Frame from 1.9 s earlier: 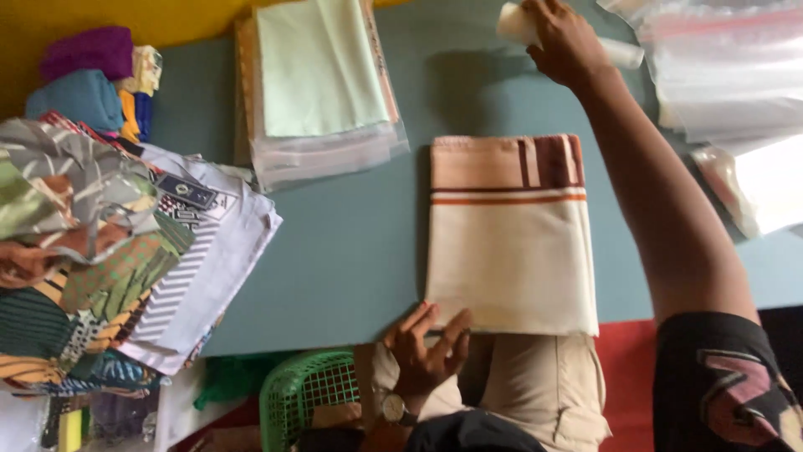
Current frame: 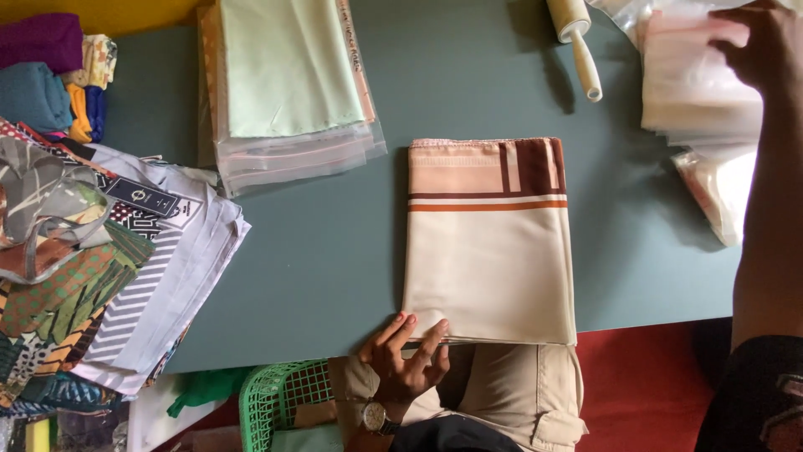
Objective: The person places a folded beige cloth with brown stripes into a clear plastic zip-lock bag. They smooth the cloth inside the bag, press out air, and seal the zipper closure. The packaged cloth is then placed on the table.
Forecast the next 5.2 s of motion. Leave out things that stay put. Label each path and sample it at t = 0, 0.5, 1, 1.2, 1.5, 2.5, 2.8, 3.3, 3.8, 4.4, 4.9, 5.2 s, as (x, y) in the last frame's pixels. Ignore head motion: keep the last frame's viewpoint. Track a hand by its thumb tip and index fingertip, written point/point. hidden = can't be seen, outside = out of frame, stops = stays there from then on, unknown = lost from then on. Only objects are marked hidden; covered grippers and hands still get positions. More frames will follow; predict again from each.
clear plastic zip-lock bag: (700, 69) (650, 54) (594, 38) (526, 96) (495, 151) (480, 152) (477, 114) (489, 57) (465, 53) (478, 53) (484, 57) (485, 58)
white lint roller: (575, 31) (575, 31) (575, 31) (575, 31) (575, 31) (575, 31) (575, 31) (586, 29) (758, 41) (774, 42) (793, 31) outside
left hand: (443, 347)/(443, 325) (442, 343)/(441, 322) (442, 337)/(443, 319) (444, 332)/(447, 318) (450, 334)/(453, 315) (435, 279)/(409, 253) (410, 174)/(420, 184) (397, 34)/(404, 43) (446, 101)/(444, 120) (431, 116)/(438, 136) (424, 124)/(432, 141) (438, 121)/(439, 136)

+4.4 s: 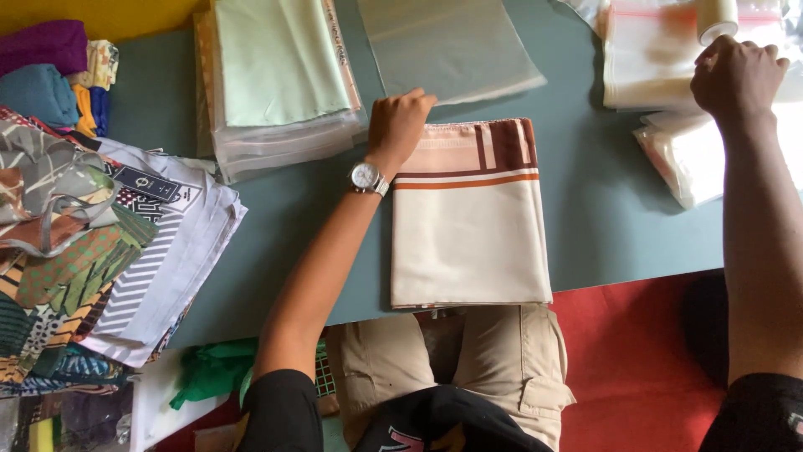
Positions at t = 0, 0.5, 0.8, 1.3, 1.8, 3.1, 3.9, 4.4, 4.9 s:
clear plastic zip-lock bag: (449, 45) (454, 48) (456, 49) (454, 43) (497, 38) (483, 48) (455, 78) (461, 89) (460, 114)
white lint roller: (718, 28) (731, 17) (745, 53) (698, 43) stops
left hand: (410, 106)/(417, 123) (403, 113)/(411, 128) (416, 110)/(417, 123) (431, 104)/(431, 100) (448, 110)/(444, 110) (464, 113)/(452, 120) (457, 114)/(457, 138) (468, 129)/(469, 148) (473, 163)/(471, 182)
right hand: (710, 59)/(705, 63) (690, 58)/(710, 52) (667, 47)/(699, 71) (538, 83)/(550, 89) (453, 102)/(461, 112) (471, 96)/(482, 122) (469, 116)/(475, 136) (477, 126)/(486, 157) (484, 161)/(495, 192)

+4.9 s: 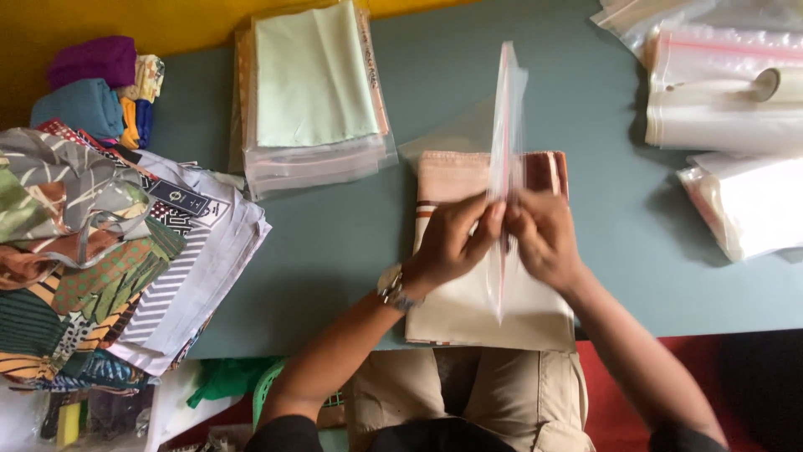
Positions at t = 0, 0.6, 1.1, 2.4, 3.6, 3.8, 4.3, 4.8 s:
clear plastic zip-lock bag: (489, 157) (476, 204) (473, 194) (421, 196) (496, 139) (507, 134) (536, 166) (552, 162)
left hand: (499, 211)/(496, 227) (486, 257)/(484, 279) (452, 252)/(443, 284) (357, 238)/(394, 214) (401, 139)/(448, 82) (395, 144)/(465, 87) (437, 164)/(485, 138) (485, 221)/(463, 146)
right hand: (511, 206)/(521, 237) (506, 253)/(507, 288) (510, 243)/(514, 278) (533, 240)/(486, 196) (589, 111)/(554, 87) (603, 116)/(591, 82) (465, 208)/(458, 193) (529, 179)/(517, 179)

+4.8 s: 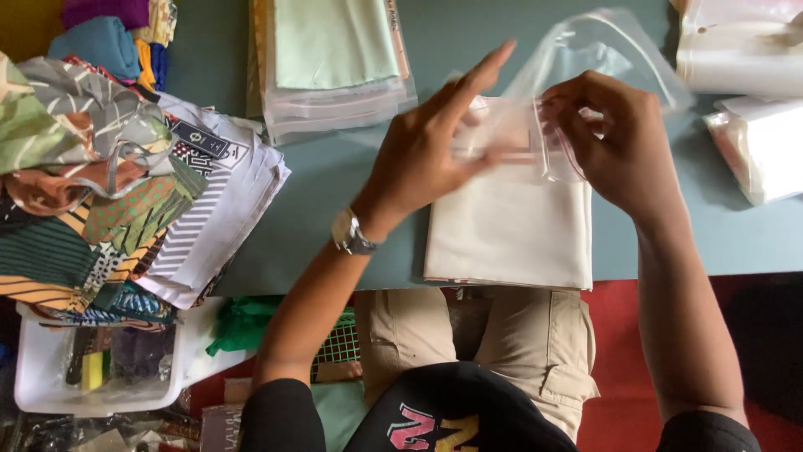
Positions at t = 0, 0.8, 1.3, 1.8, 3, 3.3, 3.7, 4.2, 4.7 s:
clear plastic zip-lock bag: (583, 88) (516, 133) (574, 59) (576, 9) (495, 26) (498, 23) stops
left hand: (512, 150)/(499, 60) (479, 128)/(480, 119) (480, 68)/(493, 19) unknown
right hand: (558, 106)/(545, 108) (568, 104)/(572, 102) (642, 40)/(643, 49) (555, 63)/(558, 65) (464, 108)/(488, 93) (466, 109)/(492, 101) (472, 104)/(489, 108) (449, 112)/(469, 90) (452, 106)/(465, 96)

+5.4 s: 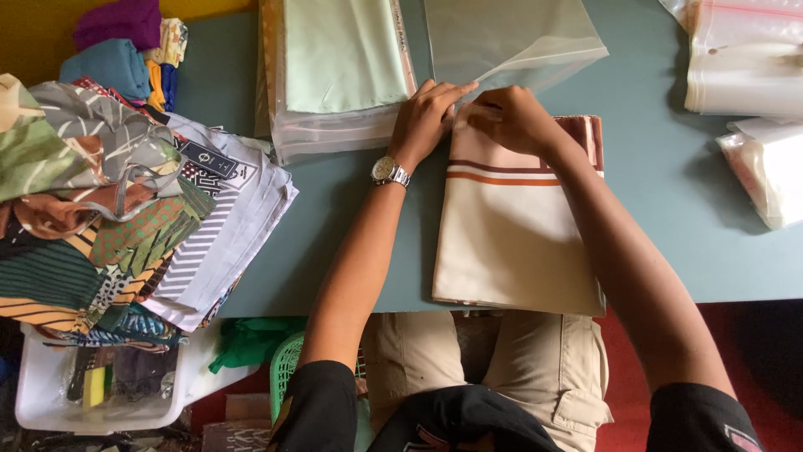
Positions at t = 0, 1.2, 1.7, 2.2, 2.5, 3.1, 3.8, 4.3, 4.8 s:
clear plastic zip-lock bag: (511, 40) (493, 44) (490, 54) (492, 57) (503, 51) (495, 53) (513, 62) (520, 64) (536, 67)
left hand: (448, 110)/(476, 82) (455, 131)/(473, 125) (457, 136)/(480, 126) (452, 141)/(471, 147) (496, 130)/(508, 122) (521, 108)/(539, 111) (527, 115)/(557, 102) (531, 113)/(567, 100) (535, 116)/(571, 113)
right hand: (474, 116)/(494, 120) (487, 138)/(497, 114) (580, 134)/(606, 136) (596, 116)/(617, 115) (596, 127)/(594, 123) (595, 145)/(586, 129) (586, 135)/(576, 114) (588, 112)/(605, 120) (598, 117)/(618, 122)

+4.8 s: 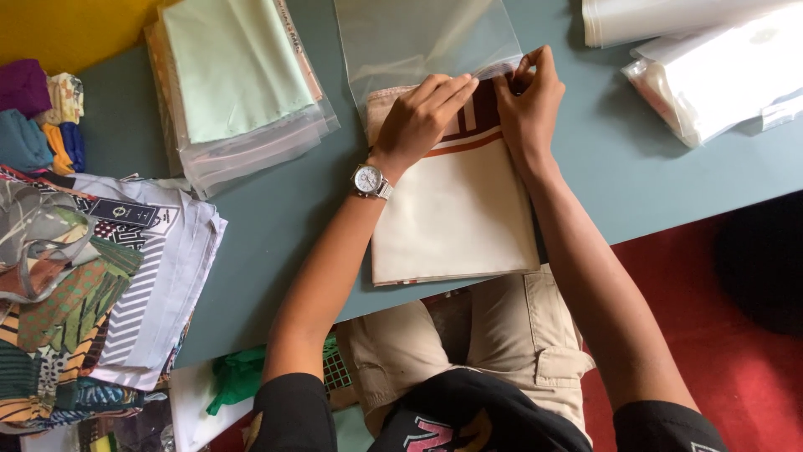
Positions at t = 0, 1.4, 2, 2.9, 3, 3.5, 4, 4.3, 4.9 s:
clear plastic zip-lock bag: (427, 40) (432, 48) (426, 48) (421, 42) (422, 41) (426, 46) (436, 50) (439, 52) (439, 58)
left hand: (442, 91)/(473, 80) (453, 100)/(474, 93) (452, 102)/(466, 102) (520, 140)/(509, 94) (521, 140)/(509, 92) (543, 149)/(511, 86) (541, 149)/(507, 86) (541, 149)/(508, 83) (523, 169)/(479, 103)
right hand: (504, 77)/(522, 78) (521, 92)/(543, 94) (514, 86)/(540, 90) (524, 74)/(517, 67) (524, 74)/(517, 68) (528, 76)/(519, 69) (529, 84)/(520, 76) (529, 91)/(522, 81) (531, 93)/(519, 78)

